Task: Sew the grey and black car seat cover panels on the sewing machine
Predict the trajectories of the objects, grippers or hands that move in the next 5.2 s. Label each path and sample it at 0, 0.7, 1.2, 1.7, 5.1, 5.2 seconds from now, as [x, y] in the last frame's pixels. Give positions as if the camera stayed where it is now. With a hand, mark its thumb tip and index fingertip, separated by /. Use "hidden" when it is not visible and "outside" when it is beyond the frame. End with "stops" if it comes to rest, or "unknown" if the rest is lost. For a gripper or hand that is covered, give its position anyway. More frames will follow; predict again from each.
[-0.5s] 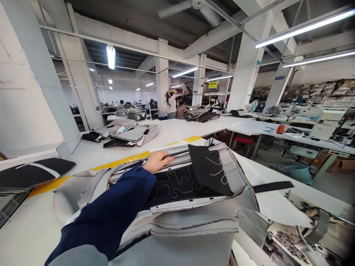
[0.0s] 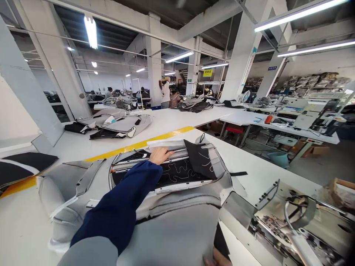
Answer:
grey and black car seat cover: [153, 181] [162, 170] [166, 179] [174, 182] [214, 207] [214, 207]
left hand: [173, 152]/[167, 154] [233, 209]/[237, 196] [229, 223]/[229, 216] [230, 227]/[234, 223] [205, 189]/[204, 190] unknown

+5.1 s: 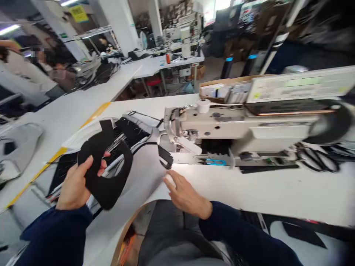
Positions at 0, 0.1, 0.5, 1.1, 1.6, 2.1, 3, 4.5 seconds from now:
grey and black car seat cover: [114, 174] [114, 174] [92, 169] [98, 160] [98, 161] [102, 161] [105, 159] [107, 163]
small curved black and grey fabric panel: [108, 168] [118, 164] [141, 154] [146, 151] [147, 151] [153, 147] [155, 149] [160, 147]
right hand: [169, 195]/[161, 182] [167, 193]/[159, 178] [157, 170]/[155, 167] [161, 170]/[157, 163] [161, 168]/[160, 168] [170, 162]/[166, 159] [169, 173]/[166, 170] [169, 171]/[168, 171]

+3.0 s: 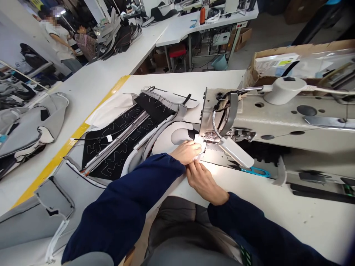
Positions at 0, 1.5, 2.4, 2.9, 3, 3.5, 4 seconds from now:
grey and black car seat cover: [122, 154] [124, 156] [100, 165] [107, 161] [107, 162] [102, 179] [115, 206]
small curved black and grey fabric panel: [176, 140] [182, 138] [183, 146] [183, 146] [183, 146] [193, 150] [216, 165]
left hand: [197, 155]/[201, 152] [202, 150]/[204, 151] [167, 135]/[161, 127] [164, 140]/[160, 132] [163, 140]/[157, 132] [157, 138]/[160, 142] [162, 192]/[162, 201]
right hand: [192, 173]/[188, 168] [192, 170]/[189, 168] [148, 197]/[152, 177] [157, 196]/[156, 182] [159, 195]/[158, 182] [151, 187]/[150, 174] unknown

